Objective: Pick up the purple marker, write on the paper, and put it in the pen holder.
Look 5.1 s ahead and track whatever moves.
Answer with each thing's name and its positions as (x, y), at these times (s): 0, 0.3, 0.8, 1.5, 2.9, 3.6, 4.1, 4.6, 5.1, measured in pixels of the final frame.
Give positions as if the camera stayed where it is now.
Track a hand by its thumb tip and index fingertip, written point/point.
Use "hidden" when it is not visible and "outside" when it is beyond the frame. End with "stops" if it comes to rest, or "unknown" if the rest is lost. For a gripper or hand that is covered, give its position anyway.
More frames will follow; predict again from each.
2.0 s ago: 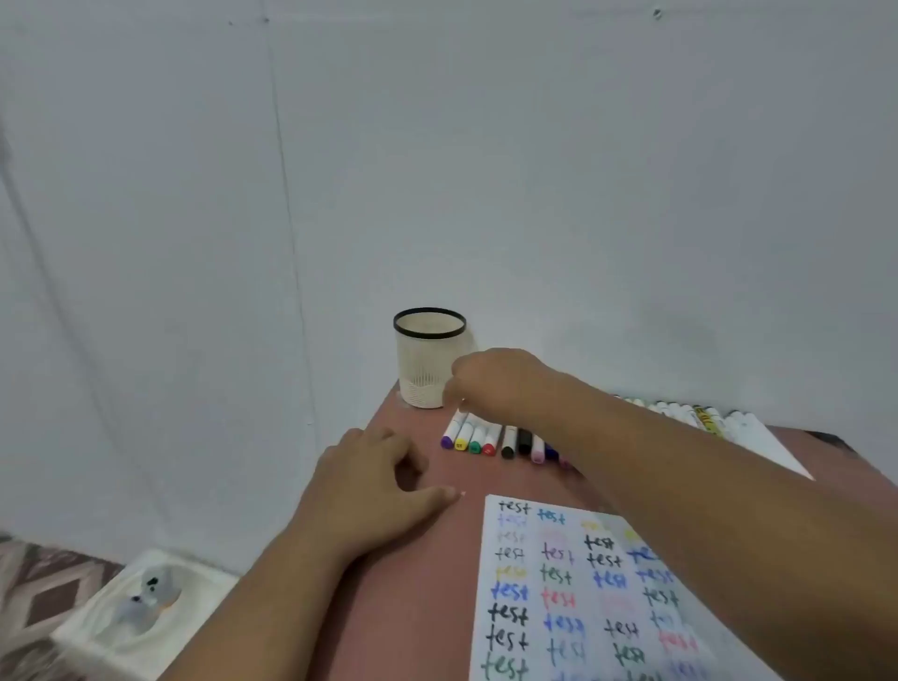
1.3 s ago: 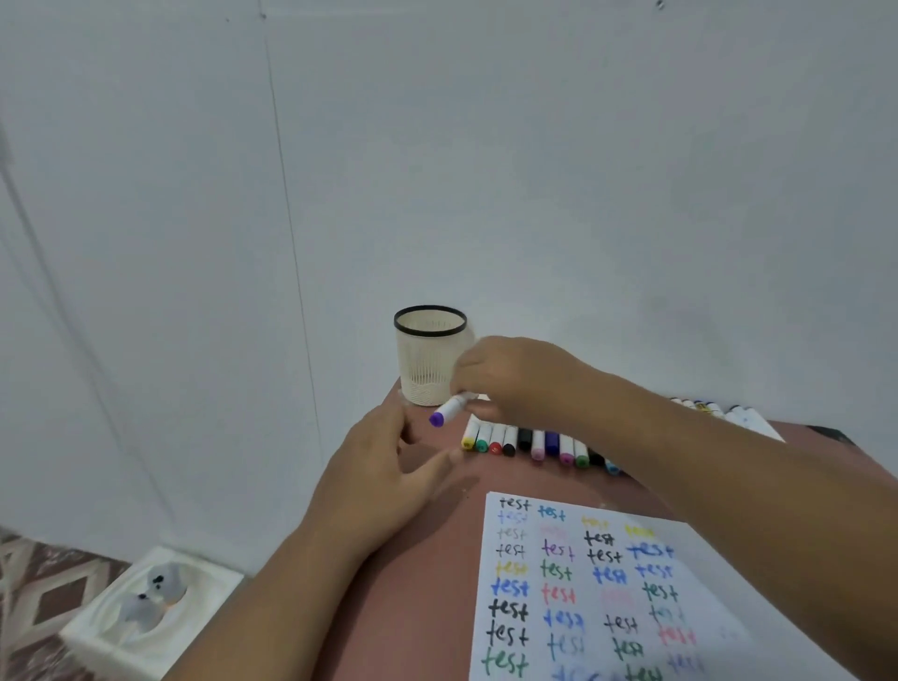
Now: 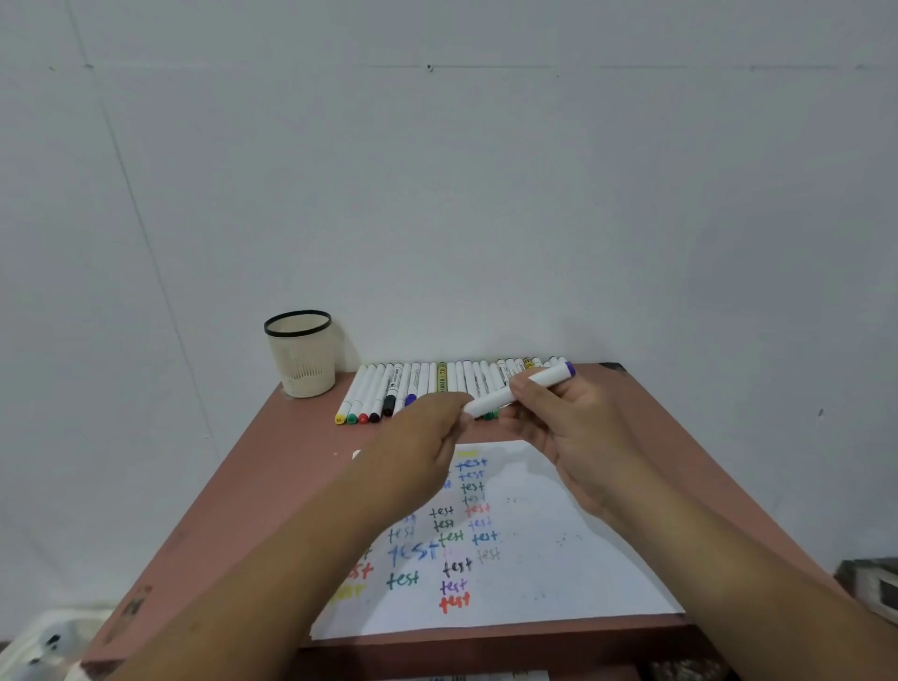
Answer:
white marker with purple ends: (516, 392) (534, 404) (562, 388) (545, 407) (555, 401) (557, 400) (518, 423) (516, 425) (540, 369)
left hand: (464, 412)/(470, 422) (497, 427)/(489, 453) (454, 411)/(469, 406) (447, 427)/(449, 409) (452, 438)/(452, 422) (459, 441)/(464, 424) (464, 445)/(474, 427) (472, 452)/(480, 431) (452, 434)/(446, 400)
right hand: (520, 382)/(511, 389) (537, 386)/(527, 401) (537, 396)/(540, 397) (513, 426)/(525, 420) (521, 418)/(534, 415) (515, 417)/(528, 404) (496, 437)/(496, 425) (495, 442)/(493, 426) (550, 363)/(552, 357)

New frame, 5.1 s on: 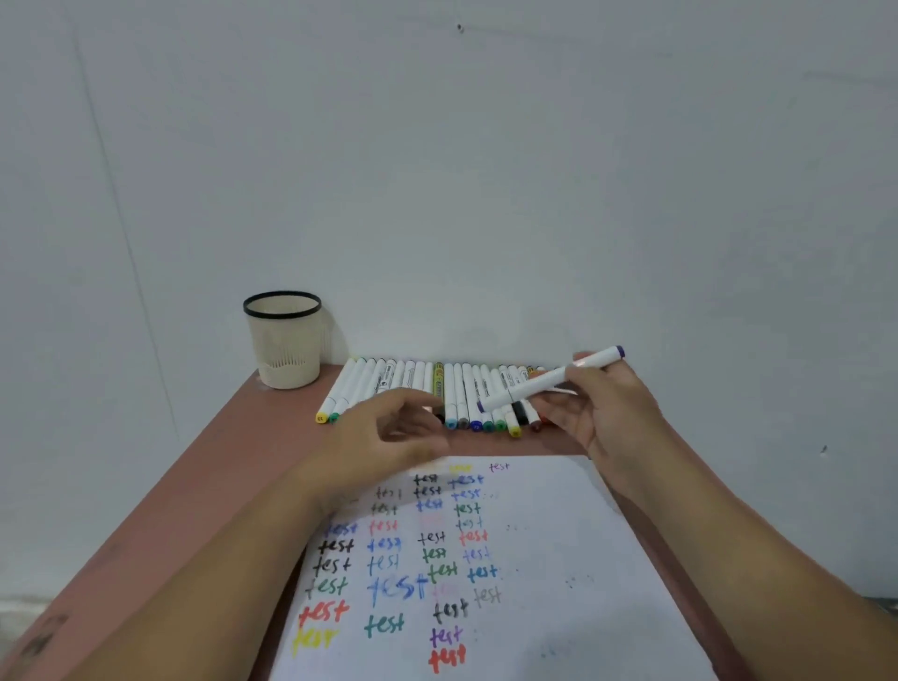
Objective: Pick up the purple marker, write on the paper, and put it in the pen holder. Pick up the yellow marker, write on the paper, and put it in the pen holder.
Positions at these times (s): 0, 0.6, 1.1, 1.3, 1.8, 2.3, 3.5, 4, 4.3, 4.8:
white marker with purple ends: (551, 378) (318, 277) (302, 301) stops
white marker with yellow ends: (335, 392) (335, 392) (335, 392) (335, 392) (324, 393) (376, 334) (557, 416) (553, 428) (555, 425) (560, 424)
left hand: (450, 447)/(443, 405) (285, 360)/(288, 365) (274, 374)/(281, 365) (269, 387)/(278, 366) (263, 388)/(271, 367) (326, 355)/(321, 349) (489, 481)/(487, 435) (445, 448)/(471, 435) (452, 447)/(468, 428) (454, 455)/(460, 447)
right hand: (565, 372)/(568, 366) (322, 263)/(330, 260) (290, 286)/(307, 283) (350, 312)/(358, 321) (327, 371)/(335, 365) (375, 329)/(374, 342) (526, 433)/(538, 418) (525, 442)/(531, 436) (527, 437)/(533, 434) (533, 436)/(539, 435)

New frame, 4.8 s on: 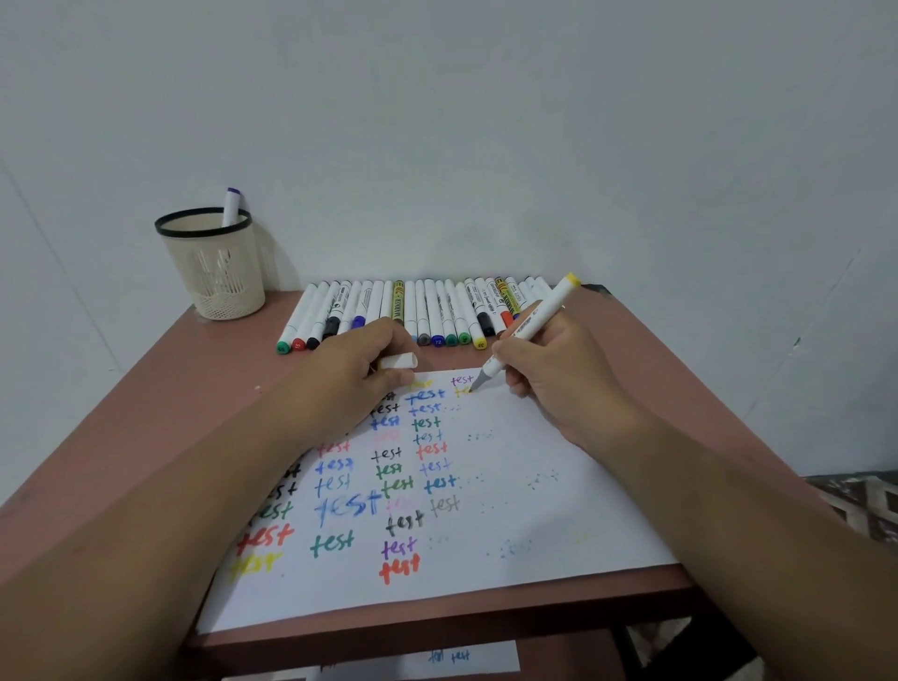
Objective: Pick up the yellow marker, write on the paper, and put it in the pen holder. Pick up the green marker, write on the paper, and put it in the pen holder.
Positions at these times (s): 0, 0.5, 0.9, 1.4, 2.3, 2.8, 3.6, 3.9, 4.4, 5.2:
white marker with yellow ends: (526, 330) (536, 327) (537, 328) (495, 336) (504, 339) (434, 200) (218, 203) (218, 219) stops
white marker with green ends: (296, 319) (296, 319) (296, 319) (296, 319) (296, 319) (296, 319) (296, 319) (296, 319) (289, 323) (450, 300)
left hand: (413, 372)/(416, 361) (415, 374)/(417, 358) (415, 377)/(418, 360) (421, 377)/(423, 354) (403, 431)/(414, 365) (339, 319)/(331, 304) (212, 292)/(213, 286) (216, 306)/(221, 287) (220, 304)/(226, 288) (403, 326)/(418, 314)
right hand: (498, 345)/(504, 344) (507, 345)/(510, 344) (508, 343)/(512, 343) (472, 356)/(476, 334) (479, 360)/(482, 335) (439, 198)/(447, 194) (210, 210)/(237, 232) (245, 193)/(262, 202) (280, 301)/(290, 295) (432, 311)/(421, 316)

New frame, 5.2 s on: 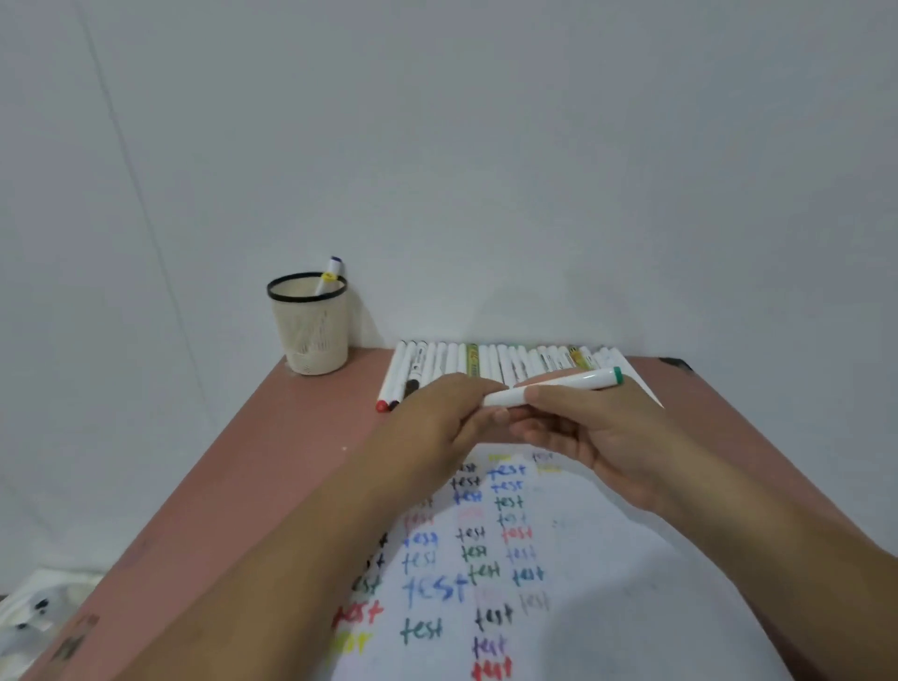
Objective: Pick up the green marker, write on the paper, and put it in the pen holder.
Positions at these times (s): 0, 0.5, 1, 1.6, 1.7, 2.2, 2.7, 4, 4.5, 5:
white marker with green ends: (549, 388) (600, 398) (630, 429) (628, 441) (625, 442) (630, 439) (640, 436) (617, 438) (599, 443) (630, 401)
left hand: (498, 408)/(510, 395) (537, 445)/(520, 411) (528, 487)/(524, 436) (524, 493)/(516, 445) (524, 494)/(517, 446) (524, 491)/(515, 445) (513, 479)/(516, 448) (503, 458)/(513, 406) (520, 457)/(524, 406) (470, 497)/(463, 415)
right hand: (529, 396)/(515, 398) (577, 394)/(576, 396) (574, 442)/(586, 430) (572, 449)/(592, 452) (570, 450)/(591, 453) (578, 450)/(595, 451) (588, 453)/(606, 453) (578, 442)/(578, 424) (577, 457)/(566, 428) (614, 407)/(630, 375)

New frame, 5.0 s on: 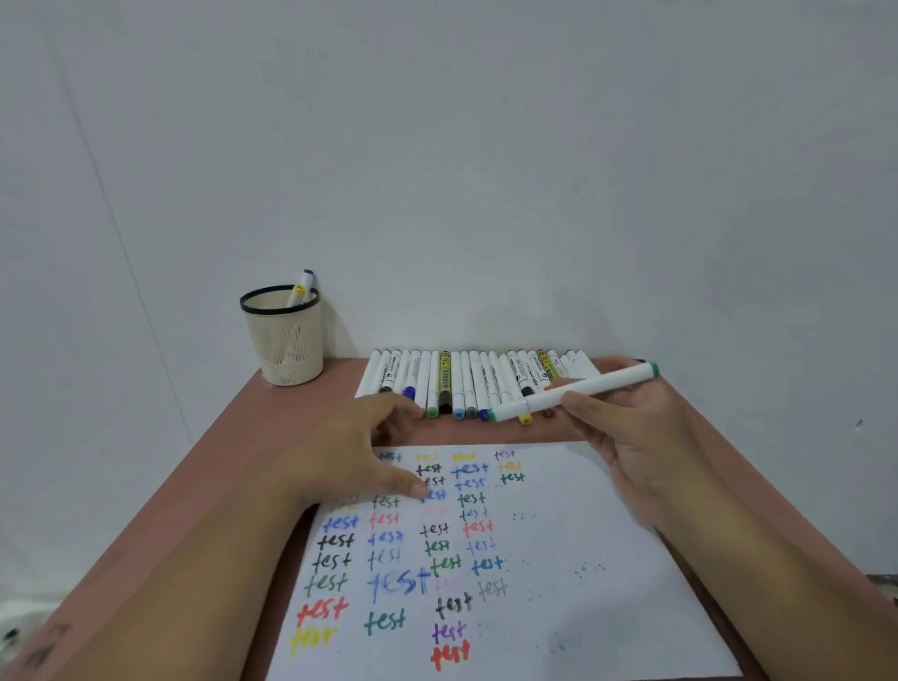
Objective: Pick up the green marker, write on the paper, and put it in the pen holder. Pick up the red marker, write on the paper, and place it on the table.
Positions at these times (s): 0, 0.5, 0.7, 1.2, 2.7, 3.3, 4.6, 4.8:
white marker with green ends: (575, 392) (380, 245) (332, 232) (294, 274) (308, 290) stops
white marker with red ends: (368, 375) (368, 375) (368, 375) (368, 375) (388, 342) (439, 350) (541, 372) (584, 397)
left hand: (432, 490)/(426, 413) (328, 355)/(309, 341) (295, 351)/(275, 336) (296, 363)/(286, 346) (367, 376)/(361, 358) (381, 376)/(366, 345) (456, 456)/(444, 393) (477, 489)/(470, 422)
right hand: (564, 399)/(580, 369) (398, 236)/(407, 228) (352, 224)/(357, 210) (301, 282)/(286, 242) (390, 333)/(388, 349) (430, 361)/(433, 359) (548, 347)/(538, 353) (566, 382)/(558, 388)

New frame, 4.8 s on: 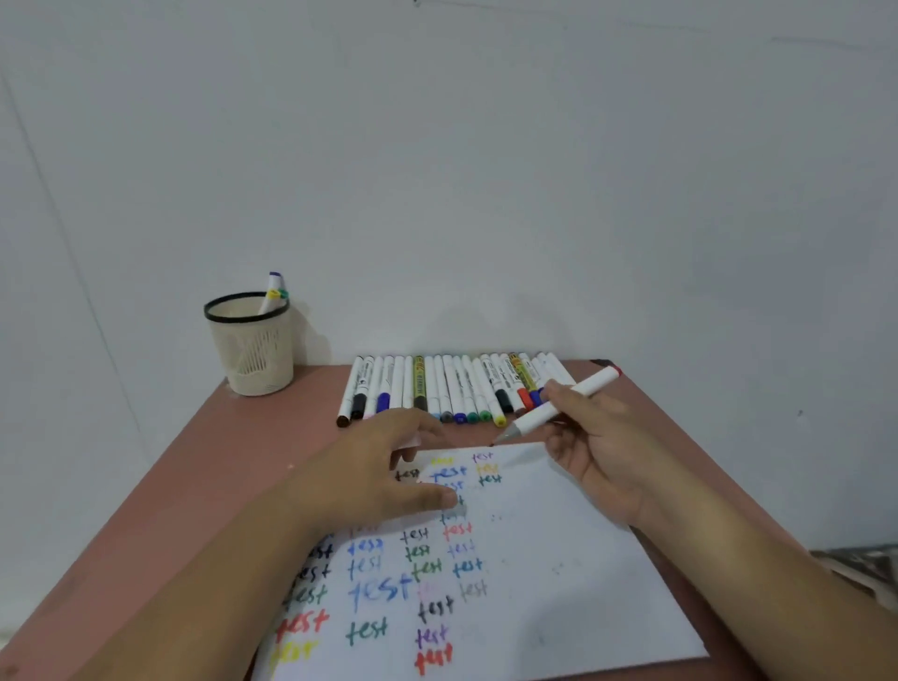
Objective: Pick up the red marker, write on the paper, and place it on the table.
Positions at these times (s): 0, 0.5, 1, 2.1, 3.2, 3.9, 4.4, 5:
white marker with red ends: (560, 403) (557, 430) (552, 437) (566, 430) (532, 444) (561, 398) (737, 497) (763, 540)
left hand: (460, 498)/(450, 431) (482, 533)/(475, 461) (482, 534)/(473, 463) (436, 470)/(461, 455) (459, 476)/(466, 457) (497, 467)/(489, 405) (738, 542)/(691, 443) (742, 540)/(683, 481)
right hand: (543, 389)/(535, 395) (510, 450)/(513, 450) (505, 460)/(511, 460) (526, 456)/(529, 457) (503, 463)/(504, 447) (549, 398)/(567, 373) (717, 481)/(727, 481) (736, 506)/(769, 531)

